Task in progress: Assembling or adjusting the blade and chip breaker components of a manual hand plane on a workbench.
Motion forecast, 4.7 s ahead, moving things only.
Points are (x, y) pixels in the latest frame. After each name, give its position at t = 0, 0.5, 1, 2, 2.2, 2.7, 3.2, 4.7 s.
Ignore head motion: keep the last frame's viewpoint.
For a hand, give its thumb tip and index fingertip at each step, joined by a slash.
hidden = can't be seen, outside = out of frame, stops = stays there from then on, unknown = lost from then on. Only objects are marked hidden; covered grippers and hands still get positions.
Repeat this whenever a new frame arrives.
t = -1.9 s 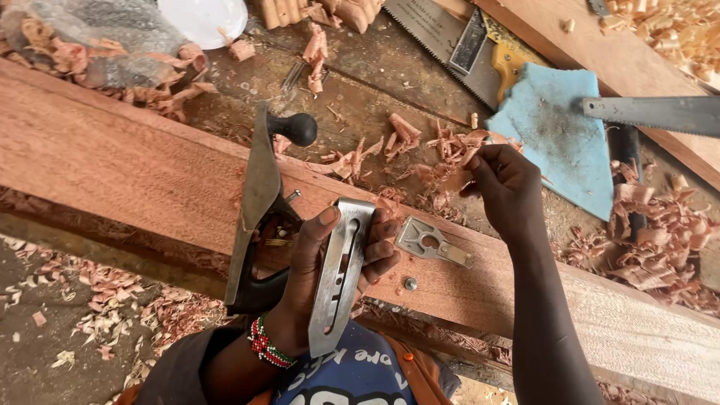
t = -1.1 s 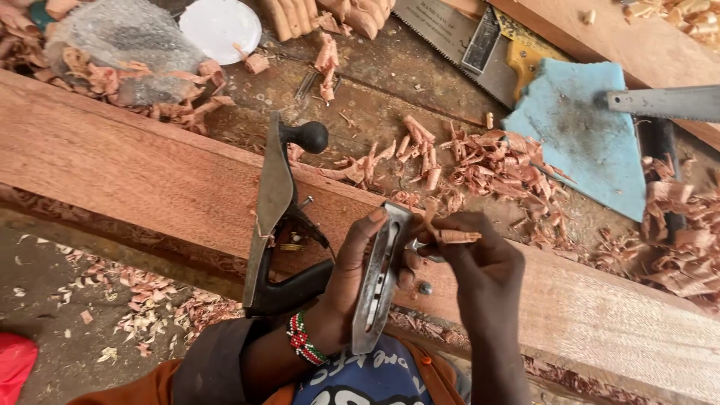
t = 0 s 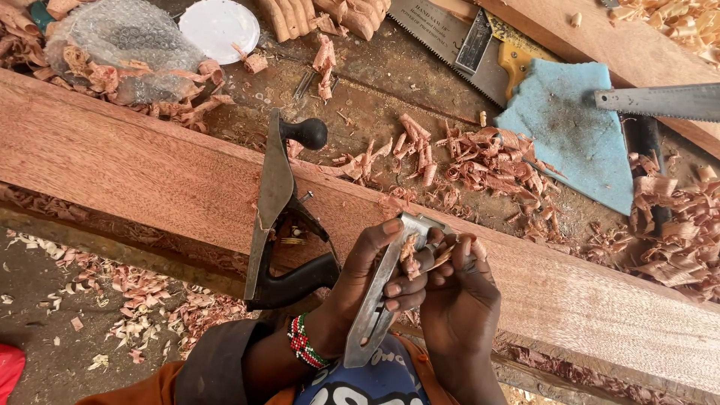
slotted steel plane blade with chip breaker: (385, 288) (397, 283) (407, 282) (369, 268) (369, 260) (358, 257) (379, 248) (394, 249)
long curled wood shaving: (434, 260) (447, 261) (453, 265) (477, 209) hidden hidden hidden hidden
small flat piece of wood shaving: hidden hidden hidden hidden hidden (461, 151) (423, 220) (416, 244)
left hand: (392, 222)/(435, 241) (413, 219)/(454, 244) (424, 216)/(458, 243) (366, 203)/(398, 215) (372, 202)/(395, 221) (383, 213)/(392, 212) (418, 225)/(400, 197) (421, 253)/(412, 228)
right hand: (467, 245)/(460, 245) (493, 251)/(486, 244) (495, 244)/(482, 241) (512, 225)/(517, 194) (475, 184)/(480, 178) (457, 167)/(453, 169) (431, 241)/(417, 213) (421, 269)/(425, 244)

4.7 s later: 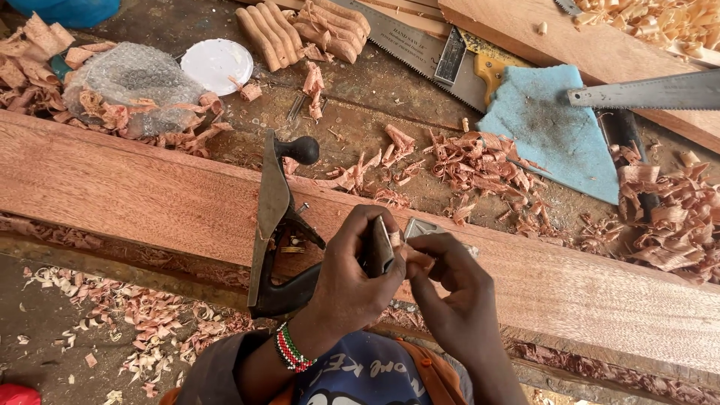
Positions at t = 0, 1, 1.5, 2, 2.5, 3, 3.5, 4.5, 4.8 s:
slotted steel plane blade with chip breaker: (380, 250) (371, 264) (380, 298) (385, 302) (384, 298) (388, 302) (386, 299) (393, 292) (399, 293)
small flat piece of wood shaving: (403, 245) (456, 245) (434, 292) hidden hidden hidden hidden hidden hidden
left hand: (406, 251)/(395, 229) (400, 227)/(394, 214) (382, 227)/(416, 235) (380, 236)/(414, 241) (396, 287)/(413, 239) (403, 305)/(419, 226) (393, 303)/(413, 224) (392, 289)/(412, 275) (373, 263)/(414, 255)
right hand: (412, 269)/(413, 246) (458, 249)/(451, 231) (441, 302)/(434, 275) (406, 307)/(412, 287) (397, 307)/(403, 292) (408, 308)/(414, 293) (405, 309)/(410, 294) (403, 303)/(400, 295) (410, 296)/(398, 291)

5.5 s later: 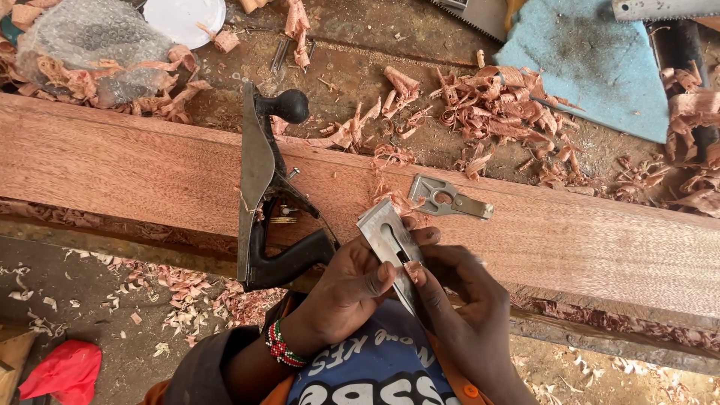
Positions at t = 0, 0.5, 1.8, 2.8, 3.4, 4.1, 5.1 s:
slotted steel plane blade with chip breaker: (399, 261) (402, 264) (413, 281) (414, 293) (409, 293) (398, 288) (403, 285)
small flat piece of wood shaving: hidden (435, 267) (440, 274) (418, 287) (410, 293) (400, 287) (410, 286)
left hand: (386, 266)/(411, 224) (387, 259)/(409, 220) (394, 258)/(420, 226) (392, 272)/(434, 247) (382, 273)/(432, 234) (370, 267)/(419, 239) (384, 278)/(419, 228)
right hand: (418, 274)/(422, 253) (444, 265)/(445, 253) (453, 276)/(458, 262) (438, 300)/(426, 274) (507, 234)/(503, 220) (430, 272)/(434, 238) (443, 309)/(441, 282)

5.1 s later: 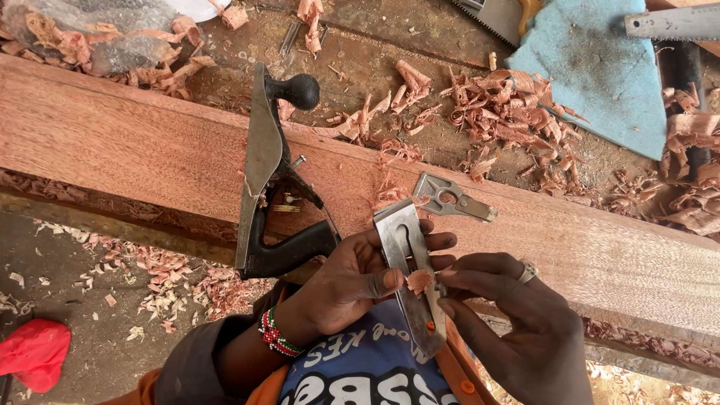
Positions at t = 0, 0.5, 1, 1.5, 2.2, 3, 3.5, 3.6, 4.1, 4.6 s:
small flat piece of wood shaving: (419, 281) (421, 288) (424, 291) (420, 306) (430, 303) (419, 296) (424, 295) (423, 297) stops
left hand: (395, 272)/(427, 222) (398, 276)/(430, 234) (402, 277)/(427, 232) (390, 302)/(431, 241) (399, 291)/(436, 240) (395, 288)/(432, 237) (405, 282)/(431, 248) (404, 283)/(430, 247) (401, 290)/(428, 247) (399, 296)/(430, 244)
right hand: (448, 305)/(448, 279) (432, 305)/(429, 281) (432, 301)/(431, 274) (429, 321)/(441, 305) (440, 319)/(442, 298) (431, 317)/(433, 295) (434, 312)/(434, 287) (430, 313)/(431, 288) (430, 306)/(431, 288) (425, 300)/(429, 280)

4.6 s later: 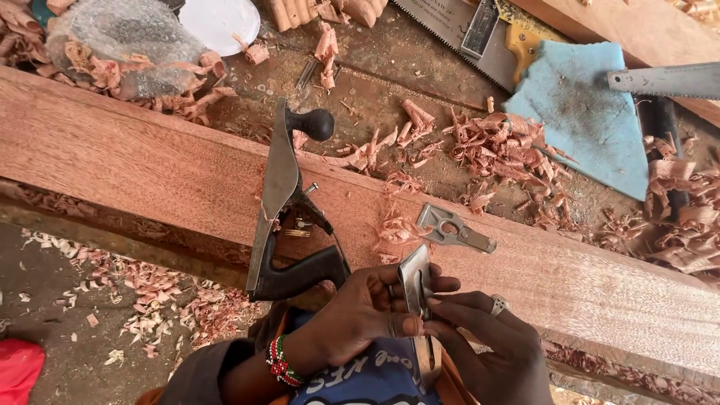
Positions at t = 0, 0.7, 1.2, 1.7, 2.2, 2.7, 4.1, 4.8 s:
short round-headed screw: hidden hidden (428, 324) (427, 324) (429, 324) (431, 331) (443, 323) (444, 331)
left hand: (415, 321)/(438, 274) (407, 310)/(434, 267) (416, 316)/(439, 273) (419, 316)/(436, 276) (421, 321)/(441, 284) (420, 326)/(443, 285) (411, 309)/(438, 276) (402, 302)/(437, 276)
right hand: (432, 328)/(437, 309) (453, 341)/(456, 318) (438, 345)/(439, 319) (439, 339)/(437, 315) (442, 332)/(438, 319) (440, 340)/(438, 319) (447, 338)/(453, 313) (449, 344)/(450, 320)

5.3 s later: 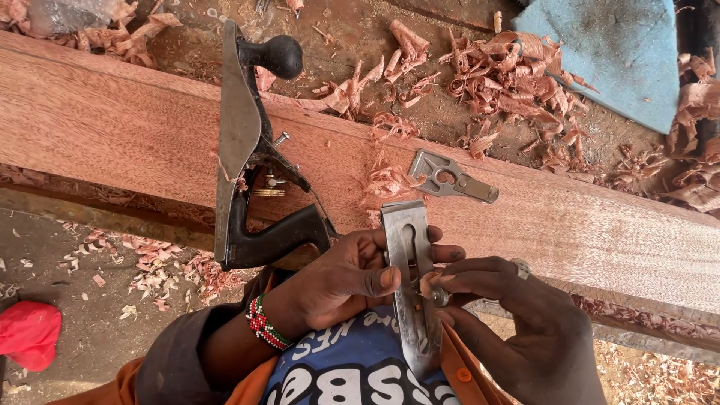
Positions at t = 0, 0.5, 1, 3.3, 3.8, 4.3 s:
slotted steel plane blade with chip breaker: (412, 287) (414, 287) (413, 291) (472, 328) (466, 329) (438, 290)
short round-headed screw: (439, 296) (454, 291) (429, 297) hidden hidden hidden
small flat piece of wood shaving: (428, 286) (422, 284) (420, 302) hidden hidden hidden
left hand: (392, 270)/(433, 233) (391, 276)/(438, 233) (390, 274)/(436, 241) (450, 353)/(472, 285) (431, 340)/(465, 287) (432, 342)/(446, 252)
right hand: (442, 316)/(446, 289) (459, 304)/(466, 282) (434, 316)/(437, 285) unknown

